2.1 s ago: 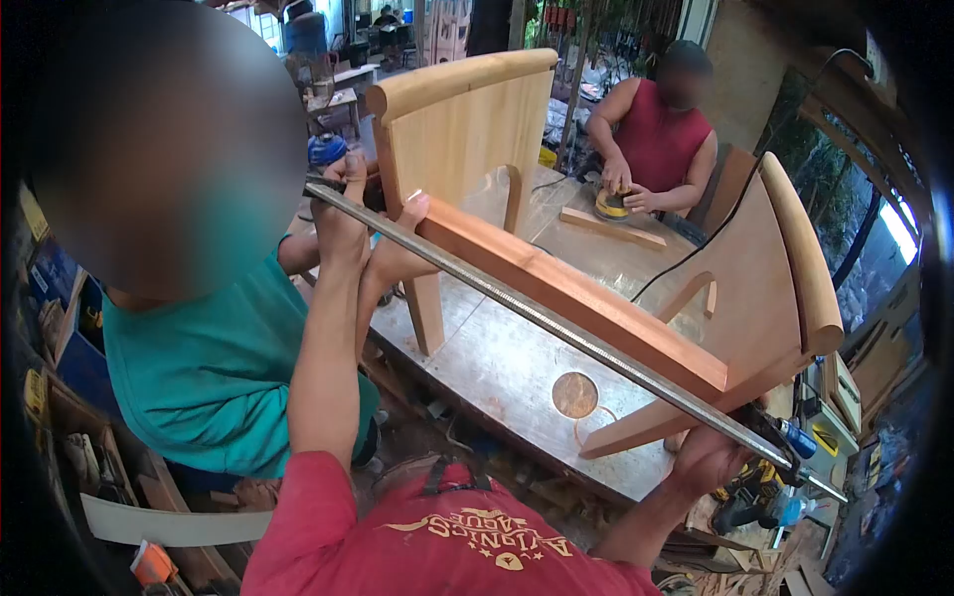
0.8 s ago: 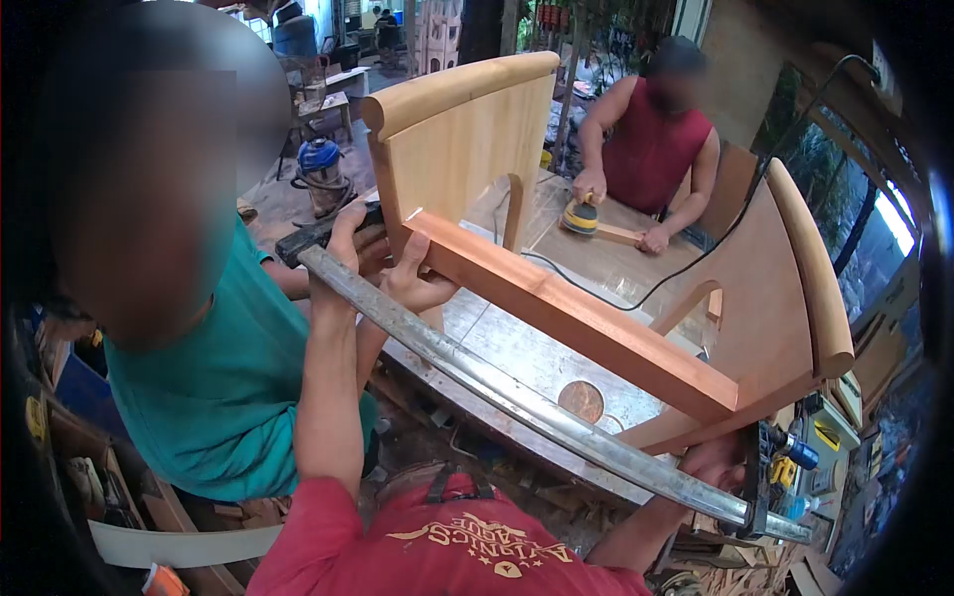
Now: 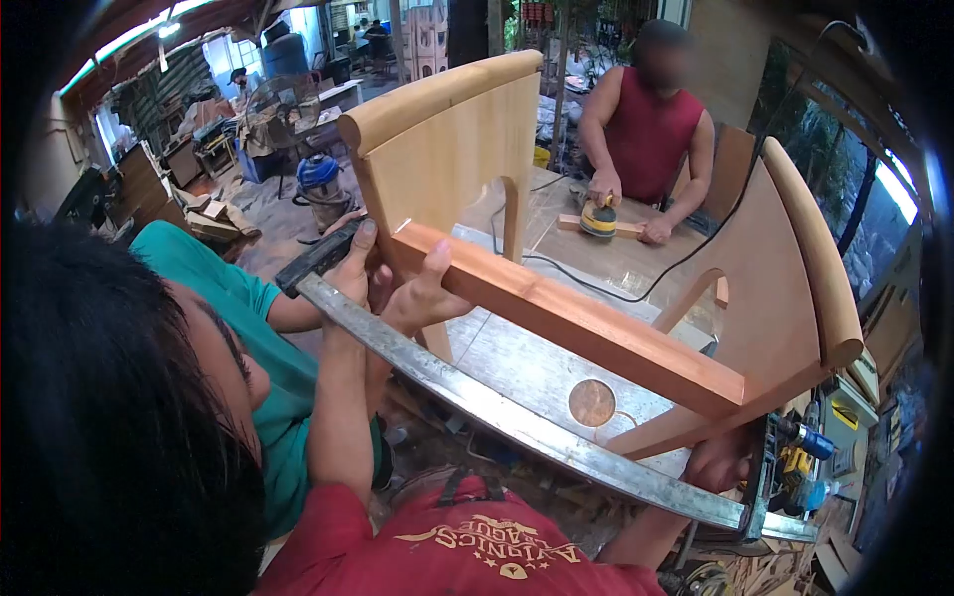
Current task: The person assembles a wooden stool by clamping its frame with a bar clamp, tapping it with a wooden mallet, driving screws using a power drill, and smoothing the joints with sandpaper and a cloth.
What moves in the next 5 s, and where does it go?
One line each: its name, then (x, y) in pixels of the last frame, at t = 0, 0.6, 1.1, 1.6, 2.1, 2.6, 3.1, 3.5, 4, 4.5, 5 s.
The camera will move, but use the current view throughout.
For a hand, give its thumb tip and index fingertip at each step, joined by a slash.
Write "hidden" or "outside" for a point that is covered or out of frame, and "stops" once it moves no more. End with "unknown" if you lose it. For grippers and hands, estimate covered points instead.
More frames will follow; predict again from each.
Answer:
long steel bar clamp with blue handle: (514, 423) (570, 467) (612, 483) (633, 488) (633, 487) (642, 496) (632, 495) (632, 492) (634, 488) (547, 448) (604, 477)
left hand: (367, 222)/(365, 219) (349, 222)/(376, 231) (355, 217)/(386, 220) (359, 216)/(386, 218) (351, 218)/(378, 221) (352, 219)/(379, 219) (345, 222)/(368, 223) (348, 224)/(372, 224) (359, 220)/(385, 221) (371, 233)/(385, 226) (356, 224)/(383, 231)

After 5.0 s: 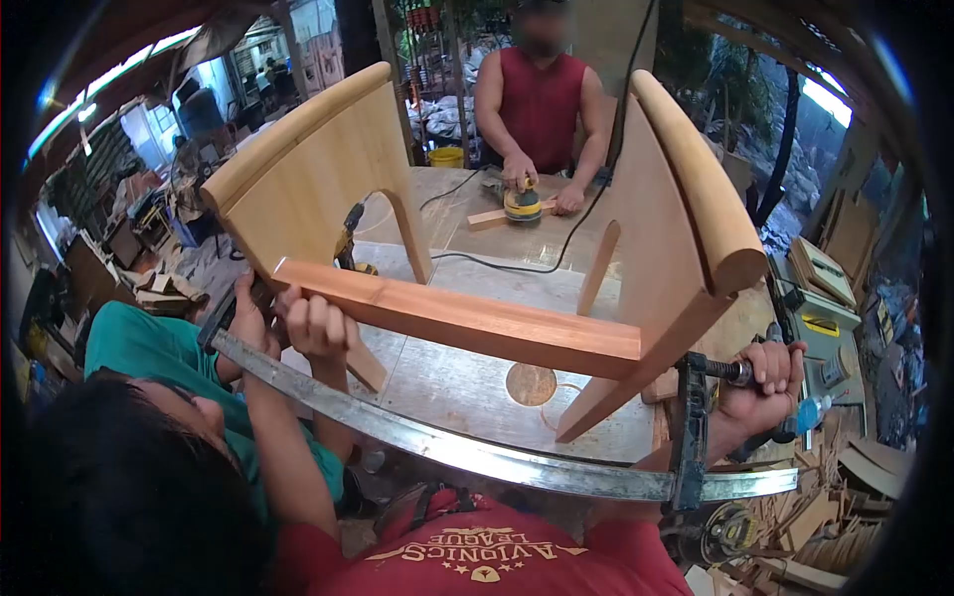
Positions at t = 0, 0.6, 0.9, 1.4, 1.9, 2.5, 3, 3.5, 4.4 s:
long steel bar clamp with blue handle: (484, 457) (490, 447) (483, 455) (480, 465) (484, 458) (474, 431) (472, 441) (490, 477) (486, 429)
left hand: (246, 271)/(273, 270) (250, 281)/(268, 250) (257, 284)/(259, 254) (252, 269)/(281, 235) (264, 262)/(274, 232) (247, 265)/(267, 258) (252, 265)/(282, 256) (292, 286)/(321, 279) (296, 349)/(298, 301)
right hand: (802, 358)/(805, 347) (807, 365)/(811, 358) (810, 379)/(816, 369) (804, 376)/(808, 371) (801, 386)/(813, 370) (804, 364)/(807, 357) (800, 368)/(804, 359) (741, 422)/(739, 393) (568, 553)/(552, 530)

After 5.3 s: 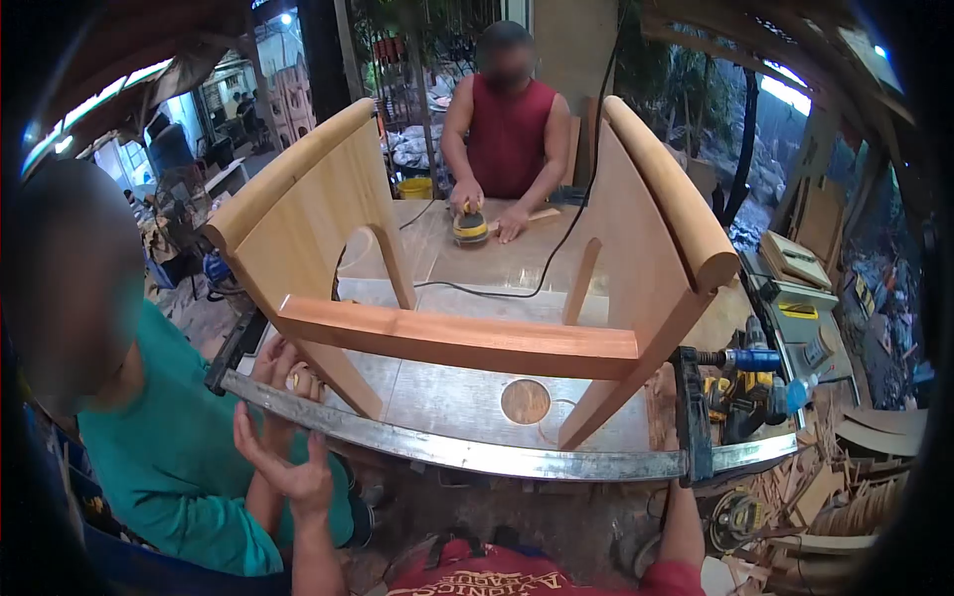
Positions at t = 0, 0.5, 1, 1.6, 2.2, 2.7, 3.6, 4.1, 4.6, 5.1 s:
long steel bar clamp with blue handle: (484, 457) (484, 457) (484, 457) (511, 412) (507, 395) (492, 348) (488, 353) (468, 352) (450, 347) (432, 350)
wooden mallet: (662, 417) (557, 510) (381, 439) (391, 473) (343, 455) (362, 432) (333, 411) (323, 412) (340, 402) (343, 375)
left hand: (309, 425)/(245, 403) (273, 392)/(231, 394) (214, 385)/(191, 351) (195, 375)/(215, 367) (186, 349)/(210, 349) (181, 316)/(207, 323) (199, 326)/(216, 330) (195, 322)/(215, 328) (195, 315)/(216, 323) (198, 313)/(216, 322)
right hand: (659, 444)/(672, 432) (547, 543)/(557, 532) (378, 473)/(389, 447) (382, 503)/(396, 479) (345, 478)/(358, 457) (347, 456)/(363, 435) (318, 445)/(330, 423) (305, 437)/(320, 420) (315, 432)/(327, 412) (310, 419)/(323, 400)

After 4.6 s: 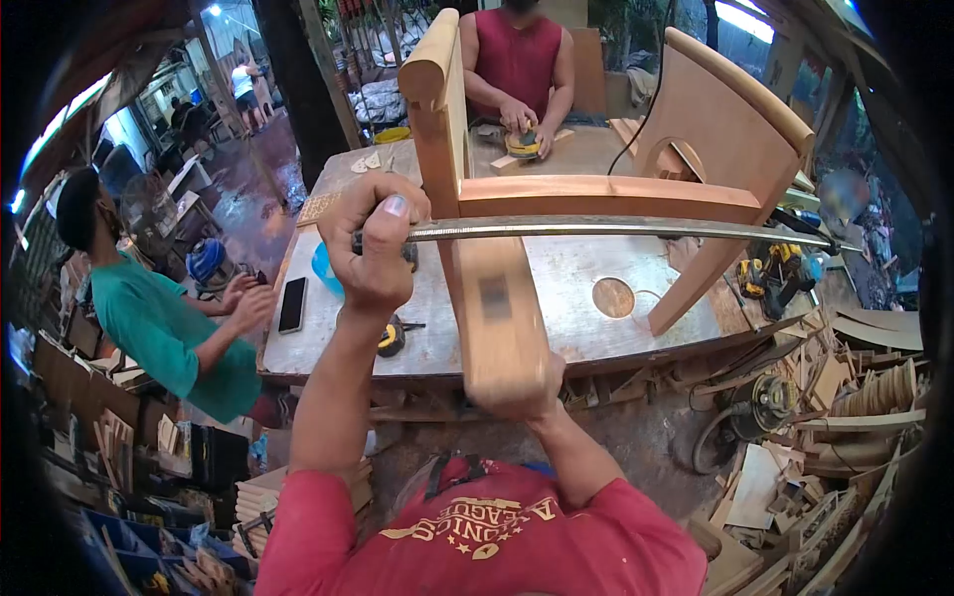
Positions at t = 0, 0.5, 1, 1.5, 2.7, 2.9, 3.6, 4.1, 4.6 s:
long steel bar clamp with blue handle: (619, 225) (617, 226) (616, 224) (613, 220) (604, 223) (602, 223) (683, 224) stops
wooden mallet: (502, 317) (507, 282) (516, 322) (524, 298) (508, 302) (504, 352) (606, 385) (659, 396) (735, 356)
left hand: (389, 200)/(411, 214) (393, 197)/(411, 213) (395, 196)/(409, 215) (393, 200)/(407, 213) (392, 194)/(409, 210) (391, 193)/(411, 205) (414, 298)/(385, 263) (478, 291)/(436, 259) (459, 252)/(437, 243)
right hand: (483, 361)/(495, 331) (486, 344)/(501, 313) (490, 377)/(505, 350) (494, 354)/(511, 327) (497, 357)/(516, 316) (512, 389)/(524, 354) (614, 415)/(629, 399) (657, 430)/(670, 421) (731, 390)/(743, 381)

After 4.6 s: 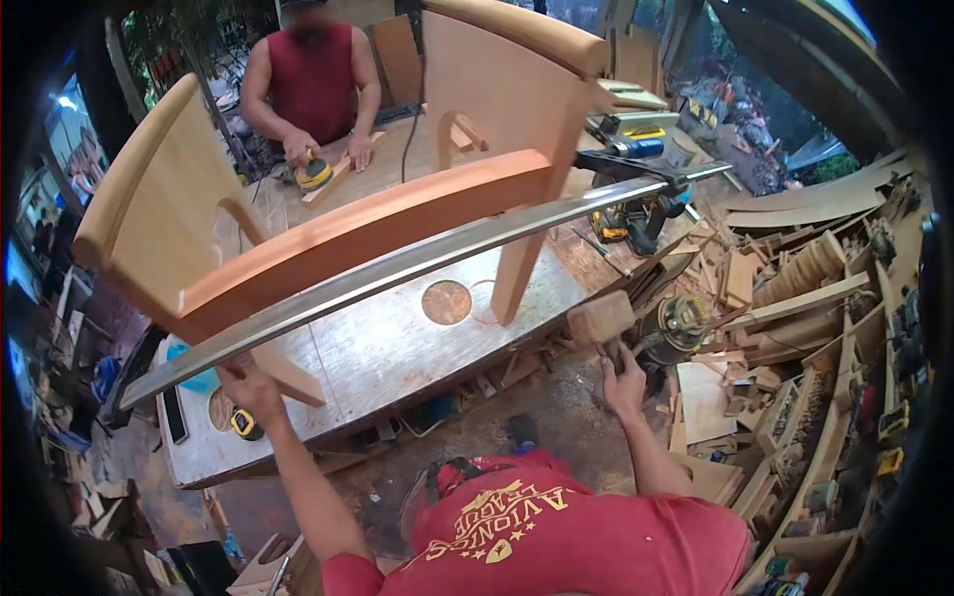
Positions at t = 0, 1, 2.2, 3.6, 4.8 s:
wooden mallet: (602, 322) (509, 253) stops
grey cordless impact driver: (650, 221) (650, 221) (724, 288) (730, 294) (620, 427)
left hand: (238, 344)/(224, 337) (485, 391)/(482, 393) (644, 197)/(641, 194) (638, 195)/(633, 196) (549, 490)/(542, 481)
right hand: (608, 361)/(621, 344) (593, 259)/(597, 245) (720, 281)/(716, 283) (723, 291)/(722, 284) (644, 436)/(612, 426)

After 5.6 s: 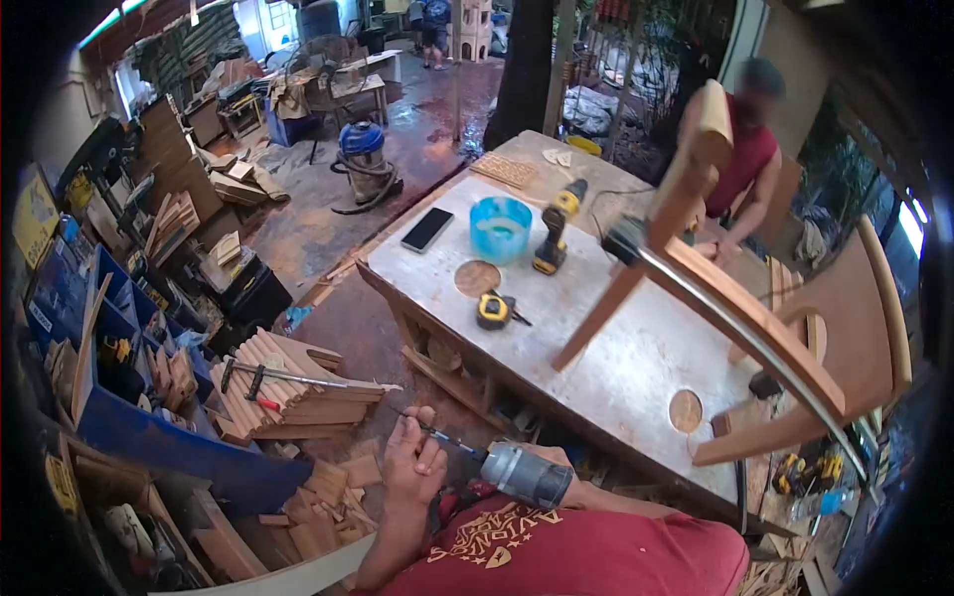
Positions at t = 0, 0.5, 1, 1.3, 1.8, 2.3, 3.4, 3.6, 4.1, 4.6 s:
grey cordless impact driver: (526, 475) (497, 411) (493, 406) (481, 327) (459, 251) (497, 245) (520, 230) (517, 238) (514, 229) (513, 236)
black screw: (405, 416) (479, 310) (551, 294) (578, 235) (599, 261) (633, 278) (629, 255) (638, 274) (633, 261) (638, 275)
left hand: (406, 425)/(414, 415) (437, 292)/(447, 293) (456, 307)/(471, 272) (433, 375)/(487, 321) (456, 277)/(478, 266) (488, 266)/(508, 257) (499, 252)/(526, 235) (497, 261)/(521, 249) (495, 254)/(517, 241) (494, 261)/(515, 250)
right hand: (509, 498)/(501, 453) (471, 400)/(492, 383) (472, 387)/(497, 380) (437, 334)/(490, 306) (467, 271)/(514, 243) (674, 341)/(677, 319) (766, 332)/(768, 309) (760, 324)/(763, 299) (756, 309)/(754, 288) (761, 324)/(759, 301)

